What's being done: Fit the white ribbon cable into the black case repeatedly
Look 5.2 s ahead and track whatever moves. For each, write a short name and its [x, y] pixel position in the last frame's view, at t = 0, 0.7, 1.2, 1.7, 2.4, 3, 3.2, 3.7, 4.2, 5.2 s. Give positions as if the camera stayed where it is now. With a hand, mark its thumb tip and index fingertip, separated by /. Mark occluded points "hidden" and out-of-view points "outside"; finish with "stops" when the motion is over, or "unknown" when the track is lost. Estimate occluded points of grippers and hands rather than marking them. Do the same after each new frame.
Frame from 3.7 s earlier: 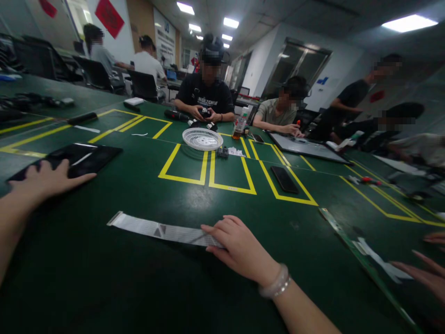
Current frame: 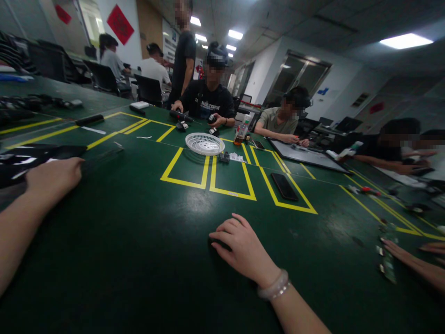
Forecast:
white ribbon cable: [59, 171] [176, 234] [173, 238] [167, 235] [178, 233] [176, 231] [175, 231] [176, 230] [168, 211] [53, 169]
glossy black case: [31, 161] [31, 161] hidden hidden [194, 217] [193, 218] [194, 218] [194, 218] [182, 200] [40, 159]
left hand: [88, 166]/[82, 161] [171, 229]/[182, 214] unknown
right hand: [215, 245]/[209, 239] [224, 239]/[210, 229] [213, 247]/[207, 230] [212, 248]/[203, 230] [216, 241]/[212, 234] [217, 239]/[210, 235] [216, 240]/[210, 234] [217, 238]/[210, 230] [217, 239]/[210, 233] [216, 243]/[209, 238]

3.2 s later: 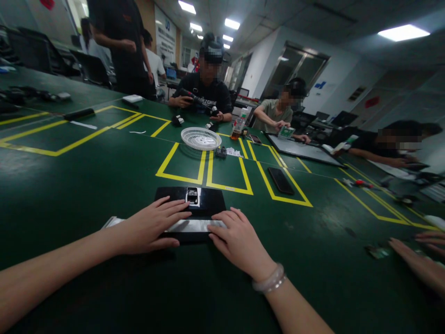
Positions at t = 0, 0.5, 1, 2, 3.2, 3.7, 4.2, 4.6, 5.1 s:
white ribbon cable: [171, 226] [172, 226] [164, 207] [40, 165] [168, 231] [165, 232] [153, 236] [152, 241] [176, 219]
glossy black case: [189, 213] [189, 213] [177, 195] [24, 154] [31, 157] [33, 152] [56, 154] [175, 186] [195, 207]
left hand: [176, 241]/[192, 216] [177, 243]/[191, 214] [171, 218]/[179, 195] [84, 164]/[76, 161] [161, 212]/[171, 192] [57, 160]/[18, 160] [89, 162]/[74, 156] [159, 205]/[161, 182] [169, 221]/[182, 204]
right hand: [213, 234]/[207, 229] [214, 232]/[207, 225] [214, 234]/[207, 228] [213, 238]/[206, 232] [220, 233]/[207, 226] [211, 237]/[203, 223] [206, 246]/[197, 229] [206, 249]/[196, 231] [219, 227]/[214, 224]

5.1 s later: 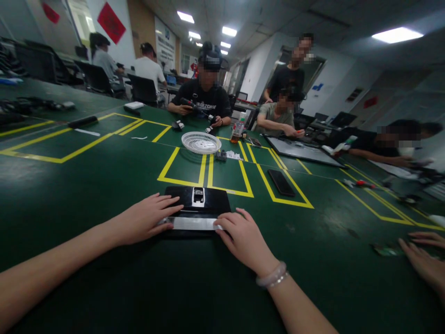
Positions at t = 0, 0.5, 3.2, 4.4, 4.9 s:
white ribbon cable: [178, 223] [178, 222] [58, 171] [168, 227] [167, 229]
glossy black case: [196, 211] [195, 210] [41, 161] [41, 166] [100, 174]
left hand: [170, 225]/[183, 208] [174, 227]/[183, 208] [79, 170]/[60, 170] [143, 187]/[145, 180] unknown
right hand: [220, 230]/[215, 227] [219, 232]/[212, 227] [217, 236]/[209, 223] [211, 243]/[205, 225] [211, 246]/[202, 229]

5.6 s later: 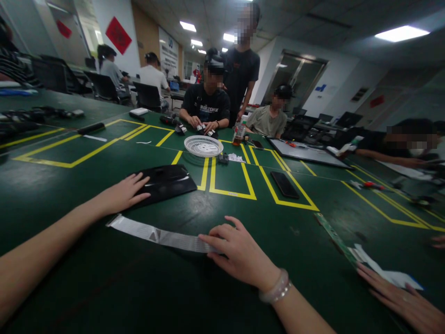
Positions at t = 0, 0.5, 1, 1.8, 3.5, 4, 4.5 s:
white ribbon cable: [164, 238] [179, 230] [178, 230] [179, 231] [135, 185] [66, 174] [104, 175]
glossy black case: [160, 185] [197, 220] [196, 220] [197, 220] [143, 174] [59, 166] [56, 167]
left hand: [148, 194]/[146, 179] [176, 228]/[187, 209] [177, 229]/[187, 208] [177, 250]/[195, 220] [141, 190]/[135, 172] [91, 174]/[64, 168] [113, 175]/[104, 173]
right hand: [213, 253]/[199, 238] [225, 238]/[214, 233] [222, 239]/[215, 235] [224, 232]/[216, 226] [219, 239]/[212, 234] stops

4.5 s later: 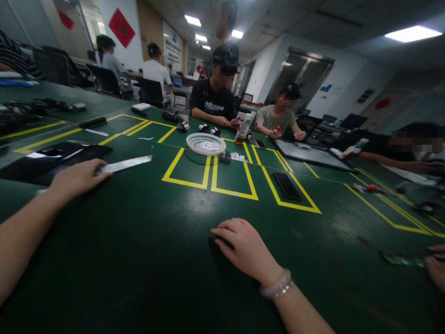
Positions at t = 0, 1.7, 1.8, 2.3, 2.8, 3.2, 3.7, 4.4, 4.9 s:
white ribbon cable: [104, 170] [168, 237] [166, 238] [166, 242] [177, 228] [178, 228] [181, 228] [177, 212] [130, 176]
glossy black case: [56, 161] hidden [129, 166] [199, 213] [201, 221] [202, 220] [201, 220] [192, 205] [136, 167]
right hand: [219, 240]/[212, 233] [213, 254]/[202, 235] [213, 255]/[202, 237] [215, 250]/[208, 242] [222, 239]/[216, 235] [221, 240]/[217, 238] [219, 241]/[214, 238] [219, 239]/[214, 232] [219, 241]/[213, 234]

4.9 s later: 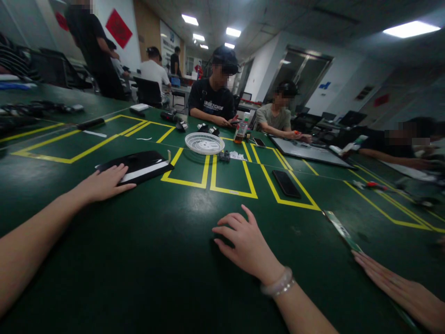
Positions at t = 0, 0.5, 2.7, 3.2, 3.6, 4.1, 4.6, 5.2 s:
white ribbon cable: [129, 176] [92, 171] [169, 231] [162, 234] [170, 242] [174, 247] stops
glossy black case: [135, 168] [94, 160] [76, 164] [168, 191] [201, 234] stops
left hand: [133, 182]/[126, 168] [109, 171]/[91, 163] [76, 169]/[52, 172] [147, 192]/[148, 177] [175, 228]/[187, 206] [174, 240]/[185, 206] [170, 280]/[200, 230] [175, 282]/[202, 230]
right hand: [218, 240]/[213, 233] [218, 240]/[213, 234] [216, 245]/[210, 239] [214, 247]/[205, 243] [216, 252]/[209, 248] [214, 266]/[217, 261] [213, 261]/[211, 258] [206, 268]/[210, 261]

